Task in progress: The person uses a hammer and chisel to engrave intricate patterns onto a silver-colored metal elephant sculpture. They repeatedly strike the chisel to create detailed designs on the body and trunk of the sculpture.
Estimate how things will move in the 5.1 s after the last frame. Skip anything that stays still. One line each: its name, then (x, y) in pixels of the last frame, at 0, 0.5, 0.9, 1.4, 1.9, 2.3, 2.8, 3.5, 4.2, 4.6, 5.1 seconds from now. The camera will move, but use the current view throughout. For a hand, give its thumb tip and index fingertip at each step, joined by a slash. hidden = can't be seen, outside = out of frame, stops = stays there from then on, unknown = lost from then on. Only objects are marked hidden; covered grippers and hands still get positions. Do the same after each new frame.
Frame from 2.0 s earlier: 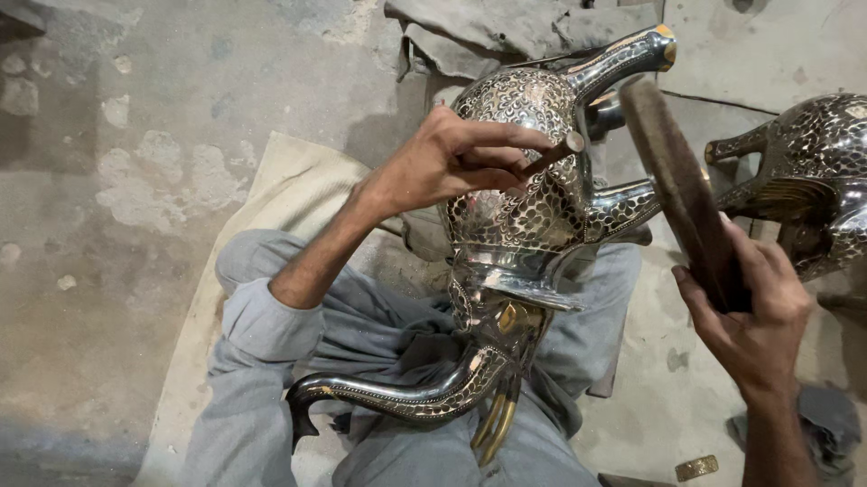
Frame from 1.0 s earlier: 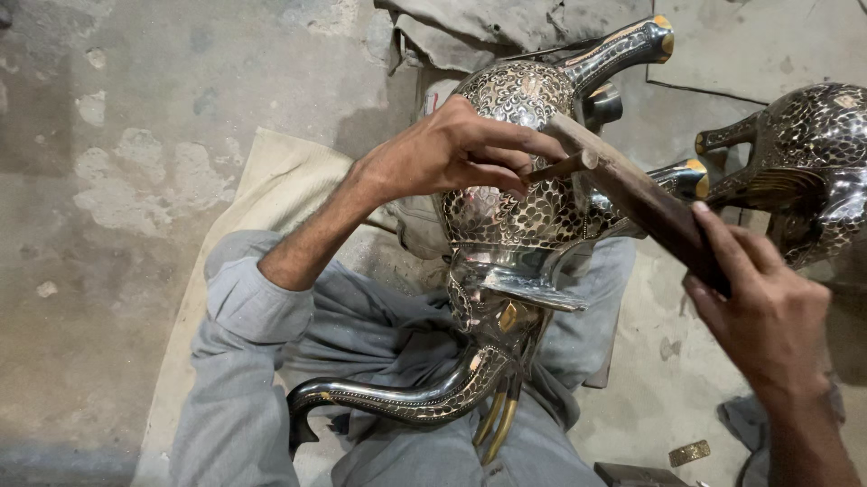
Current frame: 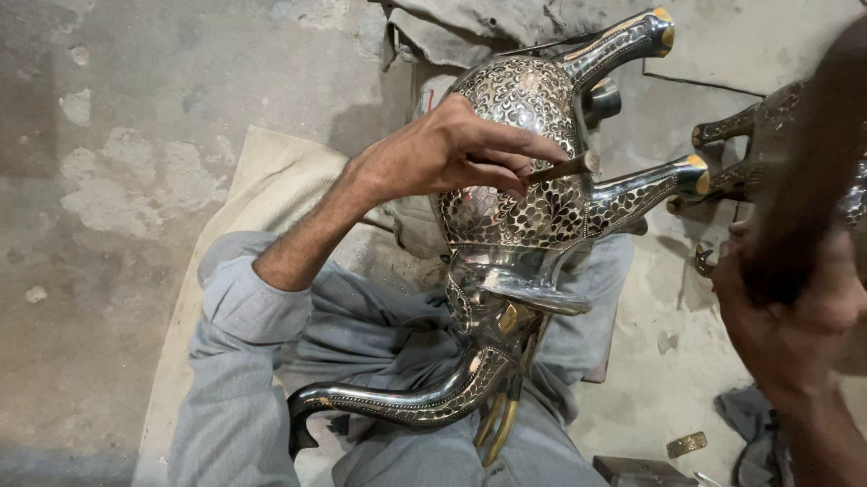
small metal chisel: (558, 170) (560, 178) (562, 183) (562, 192) (568, 196) (570, 198) (574, 201) (566, 198) (578, 199) (579, 208) (570, 220)
flat wooden mallet stick: (810, 162) (806, 232) (707, 210) (726, 236) (764, 241) (684, 241) (716, 237) (686, 230) (626, 220) (782, 295) (697, 261)
left hand: (523, 192)/(567, 154) (523, 191)/(570, 160) (518, 196)/(568, 168) (520, 199)/(574, 177) (523, 201)/(580, 181) (525, 203)/(579, 181) (529, 205)/(583, 185) (524, 201)/(576, 182) (533, 207)/(583, 181) (533, 214)/(586, 190) (530, 200)/(583, 207)
right hand: (726, 261)/(771, 190) (721, 263)/(754, 206) (712, 263)/(746, 230) (714, 274)/(750, 238) (715, 279)/(755, 246) (707, 289)/(734, 261) (707, 295)/(746, 266) (698, 286)/(724, 258) (655, 295)/(676, 237) (695, 275)/(734, 271) (675, 283)/(694, 277)

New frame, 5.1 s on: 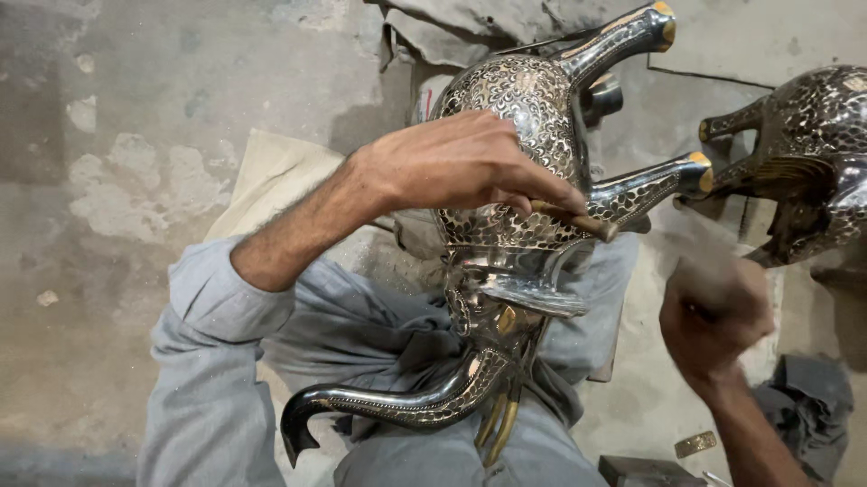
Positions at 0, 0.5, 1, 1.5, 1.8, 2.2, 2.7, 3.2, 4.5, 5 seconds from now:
small metal chisel: (572, 218) (569, 219) (568, 214) (475, 133) (447, 129) (449, 138) (443, 141) (444, 144) (450, 134) (451, 131)
flat wooden mallet stick: (704, 257) (687, 223) (676, 242) (710, 170) (696, 101) (604, 55) (461, 28) (505, 26) (540, 13) (549, 0)
left hand: (531, 198)/(585, 204) (524, 194)/(586, 205) (524, 192)/(580, 200) (479, 156)/(473, 105) (466, 168)/(427, 104) (464, 158)/(439, 119) (464, 158)/(435, 126) (470, 159)/(441, 129) (474, 156)/(441, 114) (473, 157)/(444, 117)
right hand: (682, 279)/(701, 273) (684, 273)/(707, 260) (681, 265)/(696, 252) (714, 234)/(748, 191) (721, 201)/(753, 112) (737, 103)/(698, 10) (660, 16)/outside (668, 21)/(672, 12) (686, 29)/(689, 3) (684, 29)/outside

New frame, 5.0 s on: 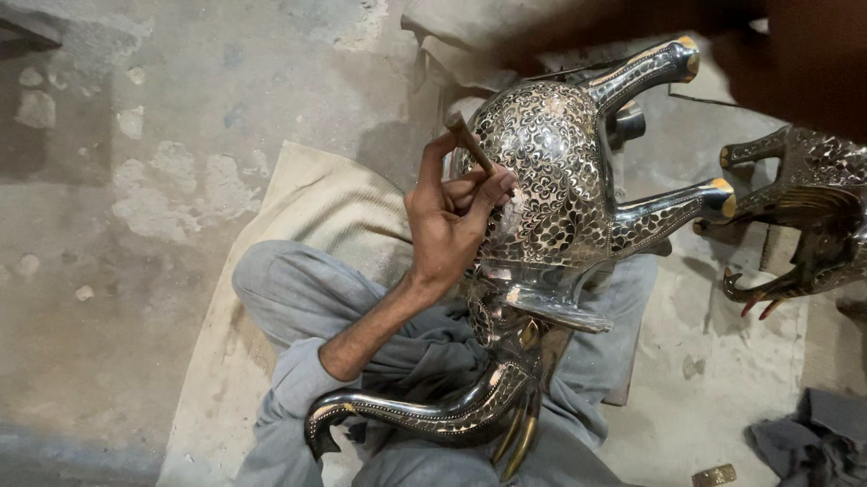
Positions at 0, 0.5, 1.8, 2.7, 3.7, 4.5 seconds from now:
small metal chisel: (475, 150) (475, 149) (474, 159) (467, 152) (508, 141) (495, 140)
flat wooden mallet stick: (576, 30) (576, 22) (457, 19) (663, 21) (780, 21) (632, 44)
left hand: (496, 175)/(470, 136) (498, 177)/(469, 136) (494, 183)/(470, 148) (482, 181)/(450, 126) (500, 175)/(504, 122) (500, 171)/(495, 121)
right hand: (708, 60)/(715, 30) (705, 67)/(711, 30) (699, 91)/(709, 40) (720, 91)/(734, 29) (743, 93)/(706, 24) (751, 77)/(705, 12)

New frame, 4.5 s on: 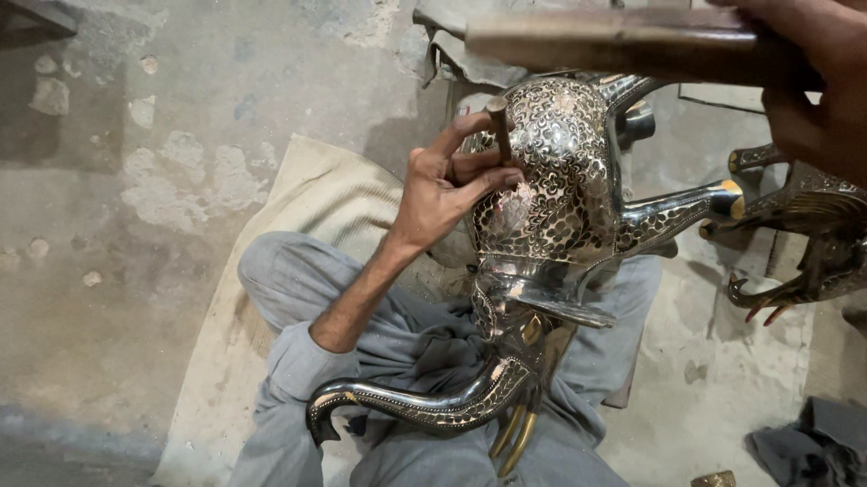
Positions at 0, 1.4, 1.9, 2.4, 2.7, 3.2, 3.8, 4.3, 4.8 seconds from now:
small metal chisel: (503, 138) (504, 130) (510, 126) (512, 127) (515, 128) (517, 130) (516, 130) (476, 163) (474, 162)
flat wooden mallet stick: (643, 45) (808, 26) (807, 32) (782, 35) (800, 39) (787, 36) (650, 71) (623, 100) (619, 14)
left hand: (506, 169)/(503, 119) (503, 166)/(497, 115) (506, 164)/(501, 112) (508, 165)/(505, 115) (510, 169)/(506, 118) (513, 168)/(511, 116) (509, 168)/(506, 116) (489, 192)/(469, 143) (485, 188)/(465, 143)
right hand: (763, 80)/(718, 13) (760, 97)/(717, 20) (766, 99)/(722, 23) (768, 102)/(724, 25) (771, 102)/(727, 25) (783, 103)/(735, 27) (809, 102)/(744, 31) (747, 115)/(689, 53) (697, 47)/(681, 18)

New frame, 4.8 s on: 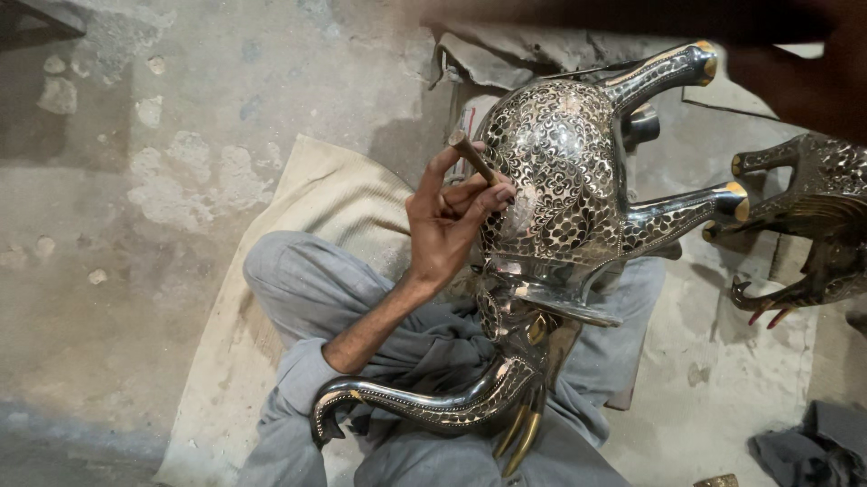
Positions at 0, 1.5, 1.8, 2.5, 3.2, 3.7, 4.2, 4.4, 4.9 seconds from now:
small metal chisel: (478, 164) (473, 160) (476, 160) (479, 153) (483, 149) (486, 149) (487, 150) (487, 150) (512, 165)
flat wooden mallet stick: (623, 18) (550, 22) (569, 46) (594, 51) (734, 13) (612, 15) (572, 22) (580, 51) (648, 37)
left hand: (489, 189)/(470, 145) (487, 184)/(466, 143) (491, 182)/(469, 144) (494, 182)/(468, 136) (500, 180)/(474, 134) (501, 182)/(478, 137) (504, 183)/(481, 136) (505, 183)/(482, 136) (508, 193)/(503, 143)
right hand: (701, 51)/(686, 22) (727, 57)/(670, 23) (737, 59)/(686, 23) (744, 52)/(700, 19) (741, 51)/(707, 17) (735, 61)/(707, 31) (741, 61)/(677, 12) (724, 62)/(662, 16) (721, 107)/(734, 29)

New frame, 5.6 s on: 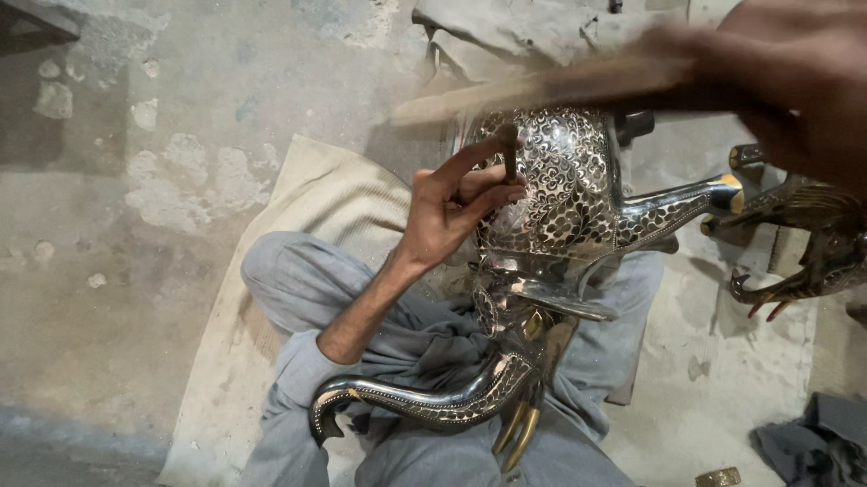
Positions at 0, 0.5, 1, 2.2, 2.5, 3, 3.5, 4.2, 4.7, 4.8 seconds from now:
small metal chisel: (511, 160) (511, 154) (493, 157) (500, 152) (503, 152) (506, 144) (510, 146) stops
flat wooden mallet stick: (576, 89) (686, 35) (590, 60) (607, 81) (607, 81) (747, 34) (792, 39) (630, 58) (611, 68) (730, 43)
right hand: (720, 103)/(674, 39) (695, 92)/(655, 35) (737, 81)/(691, 18) (757, 77)/(713, 27) (762, 72)/(724, 34) (771, 70)/(746, 61) (771, 82)/(727, 49) (772, 93)/(743, 50) (755, 111)/(713, 48) (743, 113)/(724, 59)

